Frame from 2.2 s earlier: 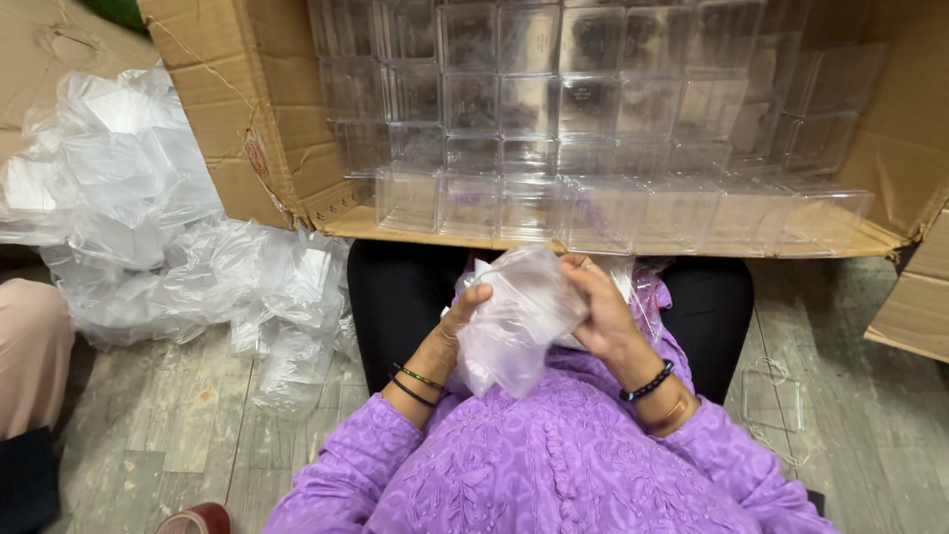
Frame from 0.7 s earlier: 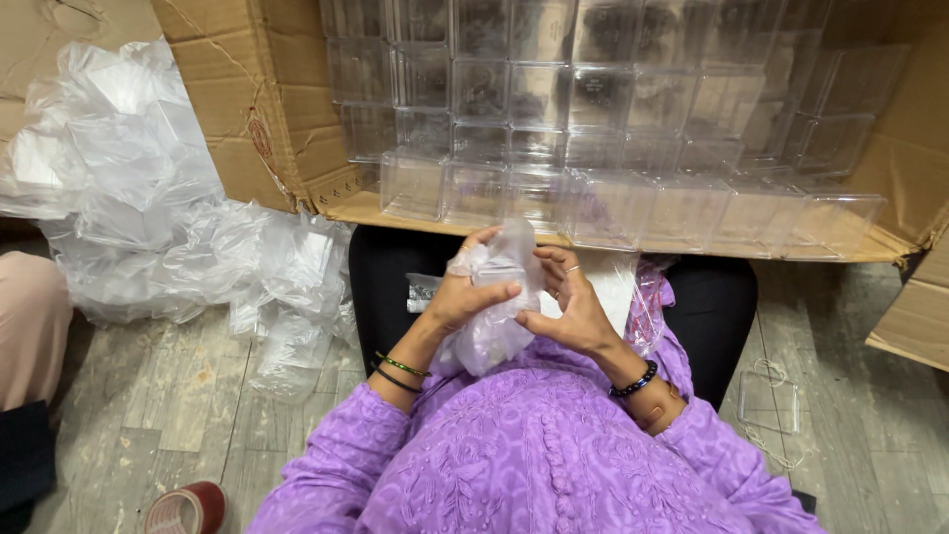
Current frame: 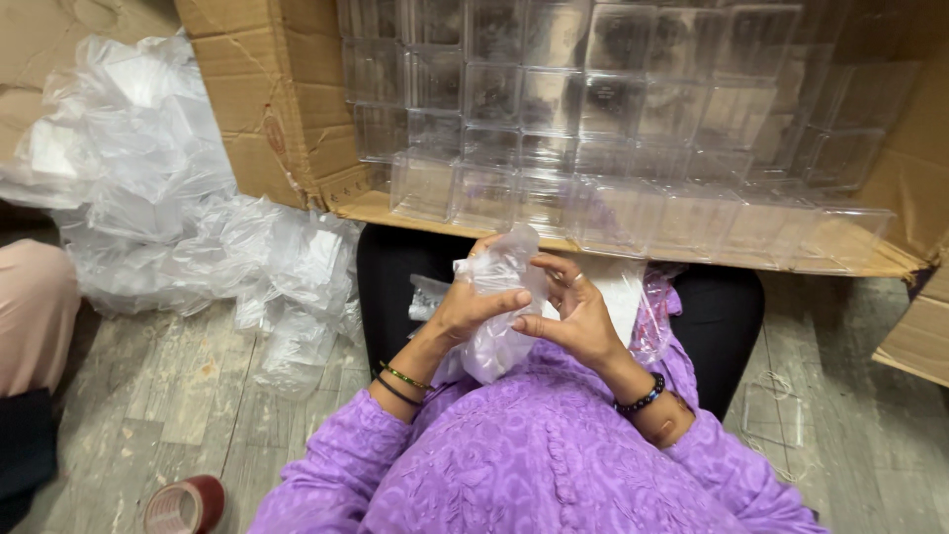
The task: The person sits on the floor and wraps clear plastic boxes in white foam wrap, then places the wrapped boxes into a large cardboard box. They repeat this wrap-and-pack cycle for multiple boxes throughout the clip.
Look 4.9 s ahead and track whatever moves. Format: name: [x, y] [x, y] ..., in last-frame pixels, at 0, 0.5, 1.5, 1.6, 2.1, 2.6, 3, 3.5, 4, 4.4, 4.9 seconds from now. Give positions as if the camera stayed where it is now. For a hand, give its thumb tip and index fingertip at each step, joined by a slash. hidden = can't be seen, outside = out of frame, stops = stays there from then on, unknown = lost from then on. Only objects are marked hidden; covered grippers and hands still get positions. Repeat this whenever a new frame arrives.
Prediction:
bunch of thin translucent white wrap bags: [497, 314] [459, 322] [442, 286] [472, 304] [522, 312] [532, 323] [517, 325] [574, 253] [547, 261] [377, 331] [423, 326]
clear plastic box: [501, 273] [466, 287] hidden hidden hidden hidden hidden hidden hidden hidden hidden
clear plastic box: hidden hidden hidden hidden hidden hidden hidden [598, 217] [576, 230] [404, 308] [416, 269]
left hand: [520, 298]/[512, 239] [474, 303]/[470, 255] [424, 233]/[431, 215] [469, 252]/[465, 228] [533, 263]/[524, 266] [540, 266]/[520, 290] [511, 268]/[519, 274] [572, 198]/[572, 204] [540, 199]/[543, 207] [374, 289]/[375, 290] [404, 274]/[399, 267]
right hand: [519, 329]/[531, 262] [519, 301]/[509, 262] [468, 271]/[472, 254] [501, 263]/[504, 258] [567, 259]/[563, 261] [582, 266]/[573, 272] [613, 293]/[611, 284] [649, 217]/[653, 195] [625, 208]/[626, 215] [439, 271]/[440, 276] [418, 292]/[423, 247]

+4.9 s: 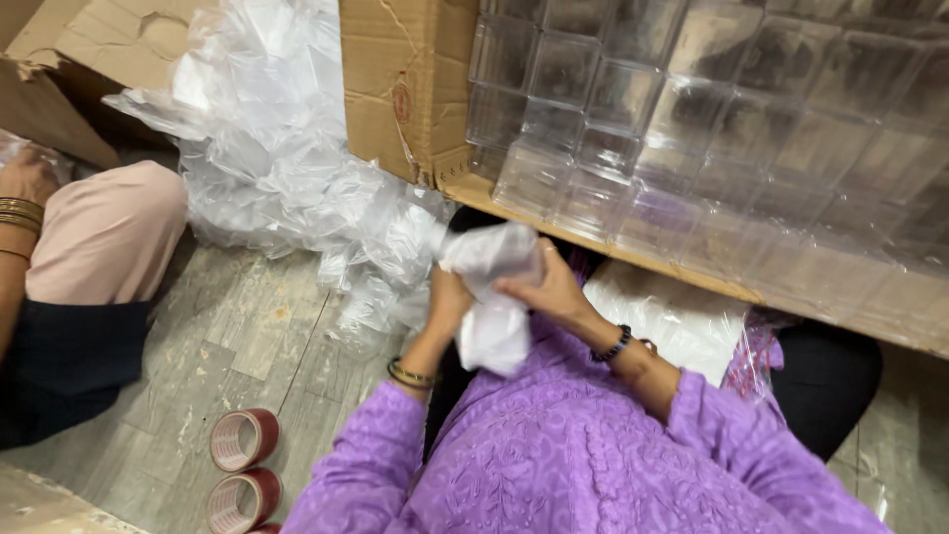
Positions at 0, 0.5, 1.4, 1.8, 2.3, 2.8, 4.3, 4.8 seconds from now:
bunch of thin translucent white wrap bags: [492, 319] [481, 347] [524, 278] [609, 315] [633, 344] [632, 350] [632, 381] [377, 375]
clear plastic box: hidden hidden hidden hidden hidden hidden [659, 410] [367, 303]
left hand: [479, 261]/[475, 253] [457, 271]/[466, 276] [495, 216]/[516, 204] [617, 271]/[608, 269] [650, 286]/[633, 292] [643, 281]/[644, 294] [607, 356]/[617, 352] [366, 314]/[369, 333]
right hand: [502, 287]/[511, 242] [504, 279]/[501, 262] [544, 283]/[551, 246] [653, 289]/[659, 270] [676, 298]/[673, 294] [693, 303]/[684, 311] [648, 283]/[635, 280] [622, 302]/[618, 295]

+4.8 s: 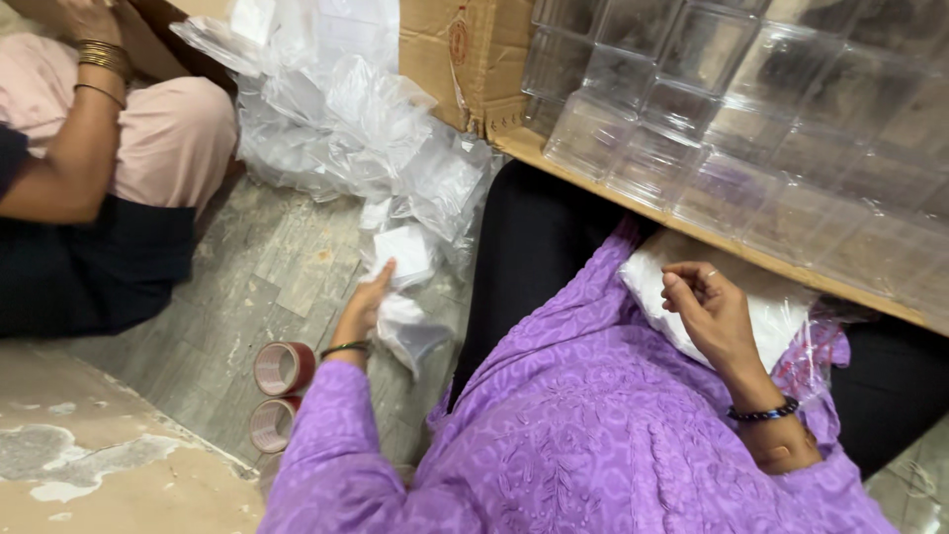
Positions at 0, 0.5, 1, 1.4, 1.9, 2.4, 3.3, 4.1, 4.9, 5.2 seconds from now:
bunch of thin translucent white wrap bags: [408, 326] [594, 274] [674, 305] [684, 326] [801, 316] [755, 329] [492, 289] [399, 249] [679, 285] [689, 308]
clear plastic box: hidden hidden hidden hidden outside outside [541, 278] [421, 252] [458, 249] [458, 249]
left hand: [401, 266]/[403, 285] [616, 218]/[624, 195] [708, 260]/[700, 252] [715, 261]/[704, 286] [917, 239]/[926, 228] [848, 251]/[858, 258] [496, 270]/[505, 268] [435, 214]/[421, 219] [695, 222]/[724, 214] [703, 219]/[716, 222]
right hand: [668, 278]/[665, 271] [628, 268]/[626, 248] [730, 276]/[730, 269] [774, 299]/[764, 303] outside outside outside [767, 262]/[914, 238] [670, 305]/[694, 277] [701, 306]/[750, 263]

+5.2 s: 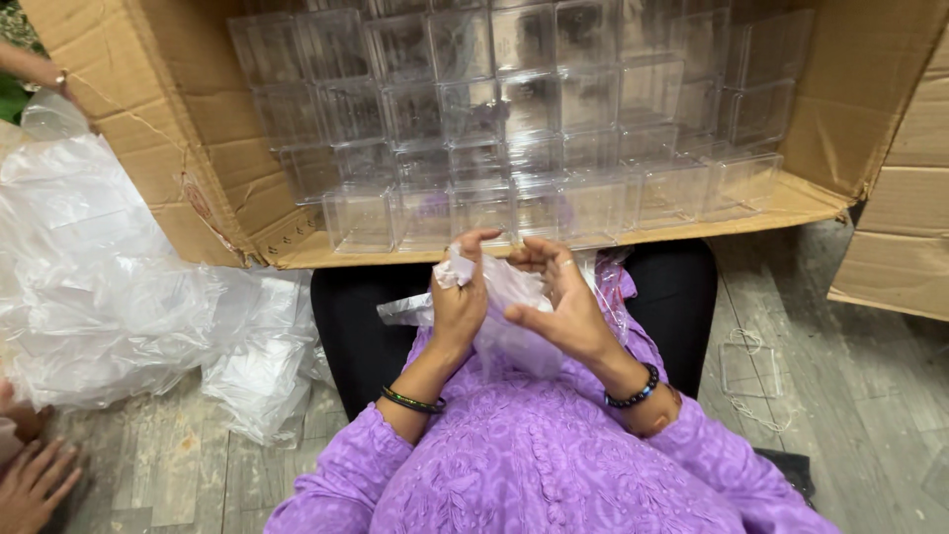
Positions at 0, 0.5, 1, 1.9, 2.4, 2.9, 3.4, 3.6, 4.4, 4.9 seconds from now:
bunch of thin translucent white wrap bags: [507, 311] [514, 317] [527, 329] [536, 295] [557, 255] [524, 339] [285, 367] [204, 370] [233, 395] [275, 406]
heap of wrapped plastic boxes: [111, 297] [111, 297] [111, 297] [111, 297] [111, 297] [111, 297] [111, 297] [111, 297] [169, 310] [131, 247]
clear plastic box: hidden hidden hidden hidden [587, 228] [544, 350] [249, 282] hidden hidden hidden
left hand: [475, 241]/[494, 236] [512, 268]/[506, 271] [524, 278]/[514, 273] [517, 230]/[526, 220] [538, 230]/[542, 224] [501, 329]/[512, 326] [224, 293]/[249, 320] [196, 315]/[178, 336] [266, 391]/[202, 391] [323, 328]/[284, 334]
right hand: [510, 307]/[526, 256] [541, 265]/[540, 262] [552, 272]/[545, 279] [617, 252]/[619, 234] [632, 213]/[629, 229] [515, 246]/[515, 262] [440, 306]/[436, 298] [384, 355]/[380, 336] [299, 339]/[319, 342] [269, 268]/[292, 271]

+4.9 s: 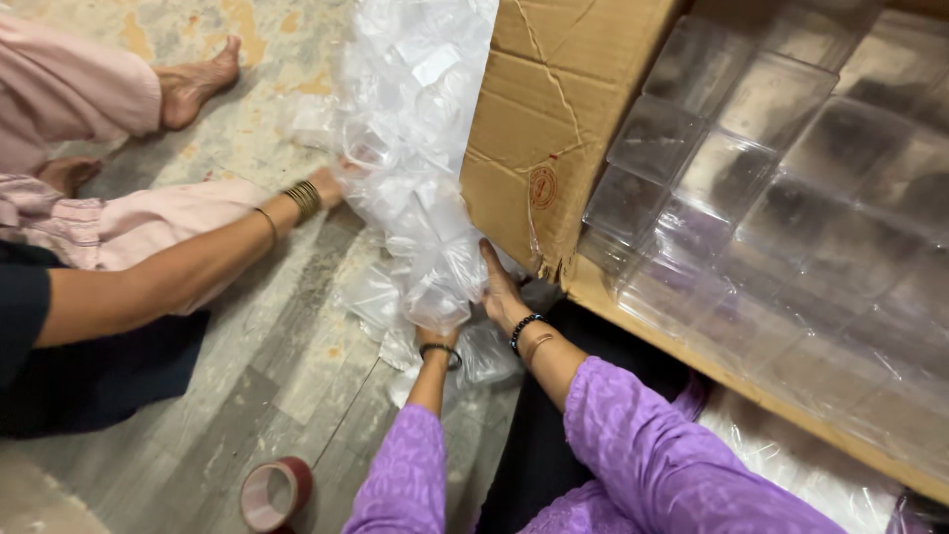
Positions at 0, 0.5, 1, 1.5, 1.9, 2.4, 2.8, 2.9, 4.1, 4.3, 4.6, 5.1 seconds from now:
bunch of thin translucent white wrap bags: [401, 358] [426, 389] [450, 419] [463, 386] [475, 356] [490, 319] [447, 356] [449, 362] [482, 368] [483, 368] [486, 370] [481, 363]
heap of wrapped plastic boxes: [415, 171] [396, 115] [390, 122] stops
clear plastic box: hidden hidden hidden hidden outside outside outside outside [708, 30] [706, 63] stops
clear plastic box: hidden hidden hidden hidden hidden hidden hidden hidden hidden hidden [801, 348] [619, 129]
left hand: [479, 314]/[440, 293] [480, 232]/[452, 222] [505, 413]/[443, 374] [536, 266]/[478, 251] [516, 278]/[483, 258] [511, 316]/[501, 300] [517, 326]/[513, 308] [523, 328]/[520, 309] [569, 344]/[564, 329] stops
right hand: [481, 239]/[485, 244] [464, 245]/[468, 247] [505, 423]/[510, 404] [530, 422]/[526, 400] [707, 463]/[707, 437] outside unknown

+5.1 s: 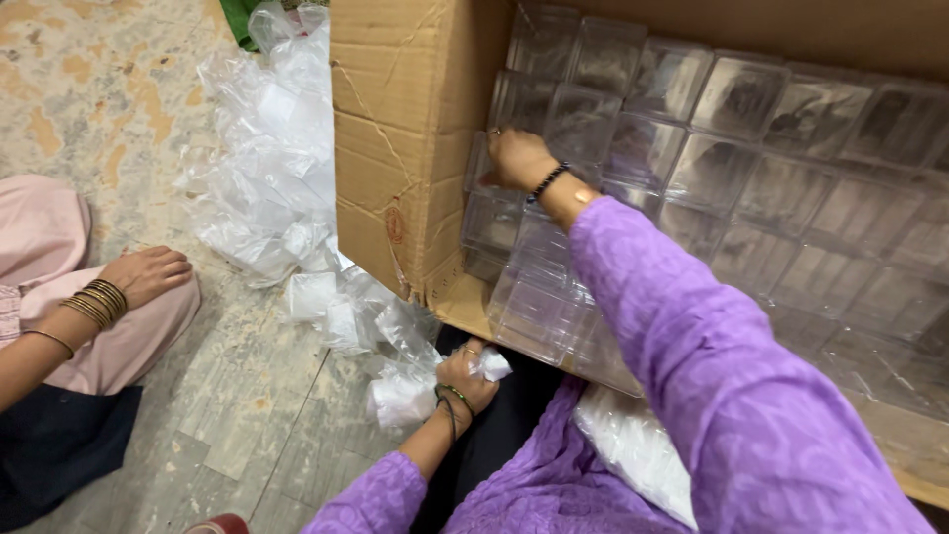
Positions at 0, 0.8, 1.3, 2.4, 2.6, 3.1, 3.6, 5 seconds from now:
bunch of thin translucent white wrap bags: [408, 392] [396, 388] [404, 387] [389, 385] [395, 387] [399, 386] [380, 385] [413, 344]
clear plastic box: hidden [768, 358] [573, 129] hidden hidden hidden hidden hidden
clear plastic box: hidden hidden hidden [770, 382] [741, 331] [553, 175] hidden hidden
left hand: [493, 359]/[486, 344] [483, 358]/[476, 344] [488, 356]/[480, 345] [473, 358]/[468, 345] [477, 357]/[470, 344] [484, 352]/[476, 339] [464, 350]/[457, 341] [427, 344]/[417, 330]
right hand: [481, 184]/[494, 132] [753, 379]/[771, 314] [603, 215]/[621, 155] [776, 419]/[790, 357] [726, 368]/[741, 293] [540, 204]/[552, 131] [939, 389]/outside [867, 453]/outside

